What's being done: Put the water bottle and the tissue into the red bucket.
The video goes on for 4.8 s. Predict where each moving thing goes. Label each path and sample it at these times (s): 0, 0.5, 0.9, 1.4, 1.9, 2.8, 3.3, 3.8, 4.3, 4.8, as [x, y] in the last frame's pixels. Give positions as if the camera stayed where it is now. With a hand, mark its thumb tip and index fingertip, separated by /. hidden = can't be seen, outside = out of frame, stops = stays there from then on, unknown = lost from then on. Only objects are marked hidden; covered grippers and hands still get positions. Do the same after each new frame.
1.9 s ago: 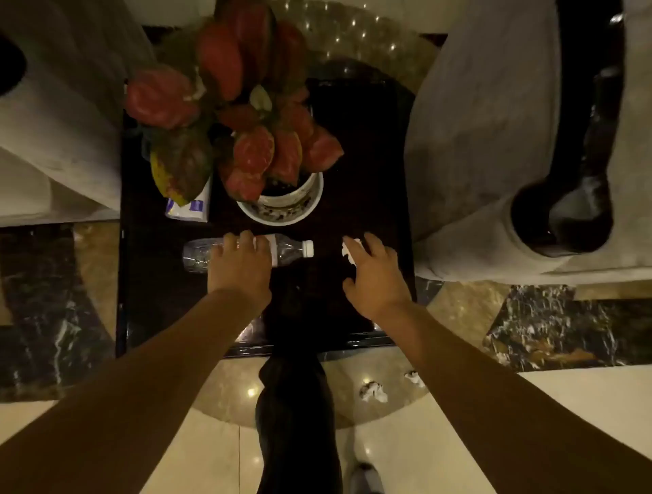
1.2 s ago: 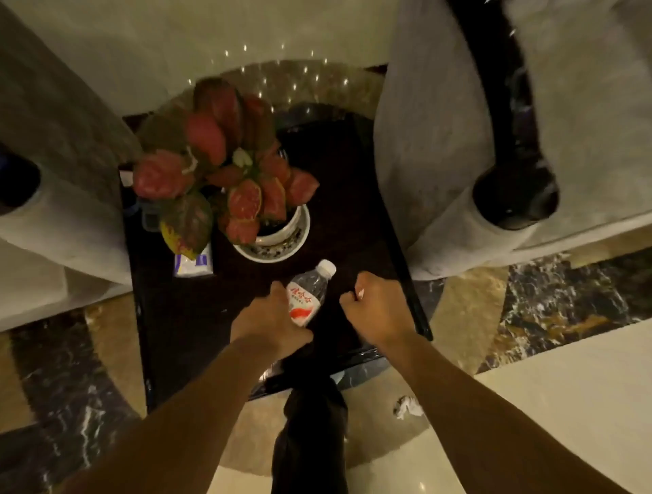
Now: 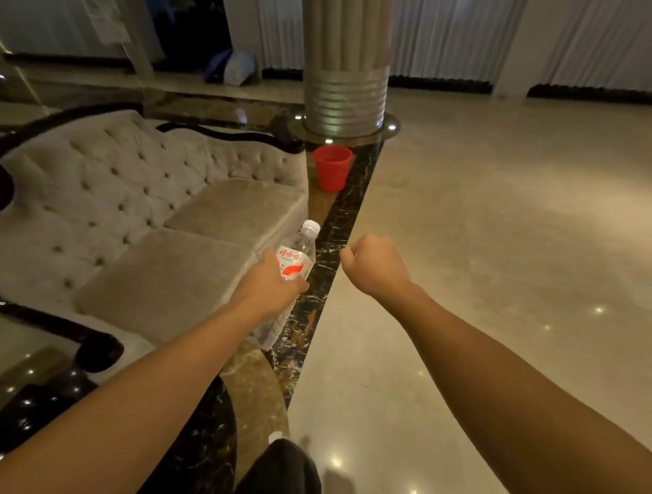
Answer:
clear plastic water bottle with red and white label: [286, 282] [334, 196] [352, 143] [343, 117] [336, 104] [328, 159] [326, 184] [332, 182] [332, 182] hidden
small crumpled white tissue: hidden hidden hidden hidden hidden [340, 151] [340, 176] [336, 178] [331, 149] hidden
left hand: [306, 281]/[279, 257] [350, 181]/[335, 173] [368, 129]/[355, 124] [355, 103]/[345, 100] [346, 91]/[338, 90] [332, 149]/[325, 153] [332, 175]/[331, 180] [330, 175]/[327, 178] [327, 149]/[325, 150] [325, 99]/[318, 100]
right hand: [346, 246]/[356, 271] [381, 166]/[386, 175] [395, 119]/[398, 126] [376, 90]/[378, 97] [358, 84]/[361, 86] [339, 151]/[339, 152] [338, 176]/[338, 178] [335, 177]/[335, 178] [333, 147]/[332, 150] [326, 99]/[321, 97]

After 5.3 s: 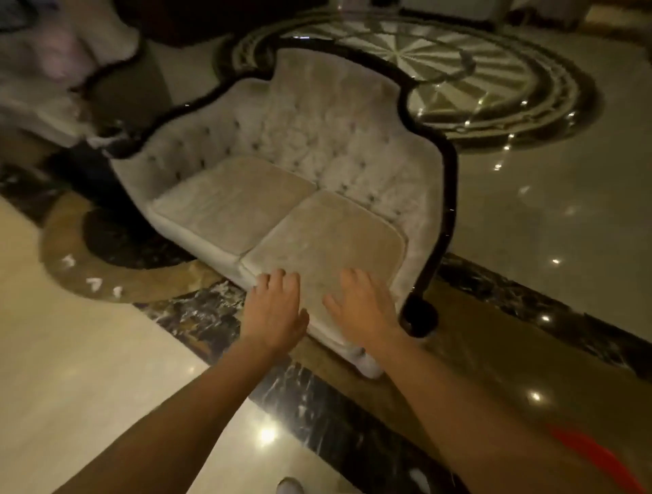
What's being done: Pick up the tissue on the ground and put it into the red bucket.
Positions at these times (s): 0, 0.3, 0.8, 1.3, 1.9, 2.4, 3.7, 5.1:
left hand: [307, 310]/[294, 282] [146, 306]/[124, 285] [35, 267]/[15, 264] outside outside [67, 273]/[68, 264] outside outside
right hand: [325, 290]/[340, 282] [170, 266]/[191, 253] [69, 215]/[85, 211] outside outside [75, 270]/[85, 265] outside outside

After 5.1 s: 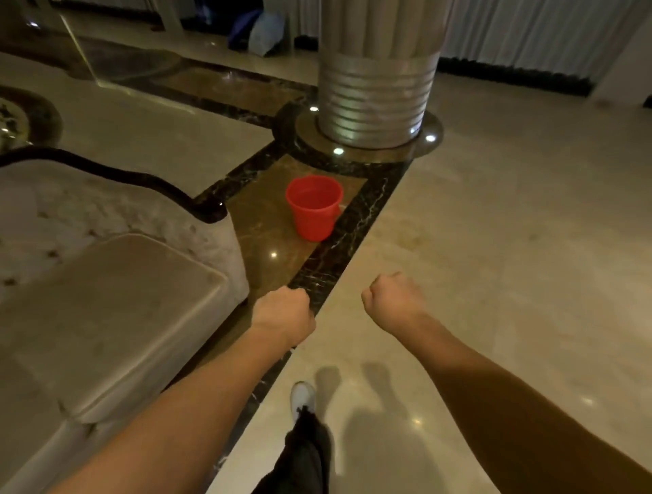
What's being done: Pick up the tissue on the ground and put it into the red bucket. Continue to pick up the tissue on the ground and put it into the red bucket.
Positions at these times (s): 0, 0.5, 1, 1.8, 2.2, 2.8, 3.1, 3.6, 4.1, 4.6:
left hand: [310, 307]/[300, 309] [332, 178]/[327, 180] [335, 153]/[333, 154] [322, 173]/[318, 173] [326, 166]/[322, 168] [276, 202]/[267, 205] [251, 262]/[251, 272] outside outside unknown
right hand: [369, 285]/[376, 298] [368, 165]/[374, 170] [346, 145]/[347, 148] [337, 150]/[332, 148] [340, 162]/[341, 165] [255, 164]/[262, 169] [209, 236]/[208, 242] outside outside unknown

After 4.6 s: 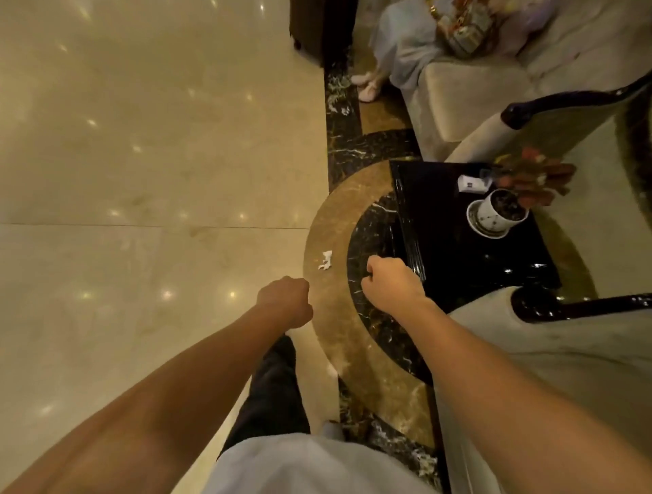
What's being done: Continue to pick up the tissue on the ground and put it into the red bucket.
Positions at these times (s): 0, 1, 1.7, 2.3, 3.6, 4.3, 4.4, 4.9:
long twisted white tissue: [325, 261] [325, 261] [329, 244] hidden hidden hidden hidden hidden
left hand: [305, 304]/[300, 298] [321, 252]/[319, 250] [323, 247]/[324, 247] [334, 175]/[334, 182] unknown
right hand: [369, 274]/[371, 273] [332, 243]/[327, 238] [333, 243]/[333, 244] [358, 195]/[345, 187] unknown

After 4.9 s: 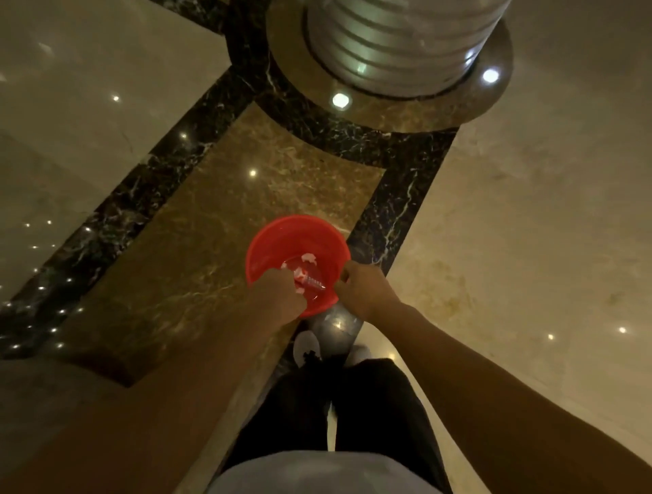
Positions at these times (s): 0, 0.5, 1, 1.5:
left hand: [297, 294]/[290, 289] [305, 295]/[307, 289] [315, 300]/[314, 293] [313, 298]/[310, 287]
right hand: [334, 281]/[339, 287] [326, 273]/[326, 275] [326, 278]/[325, 271] [330, 278]/[328, 266]

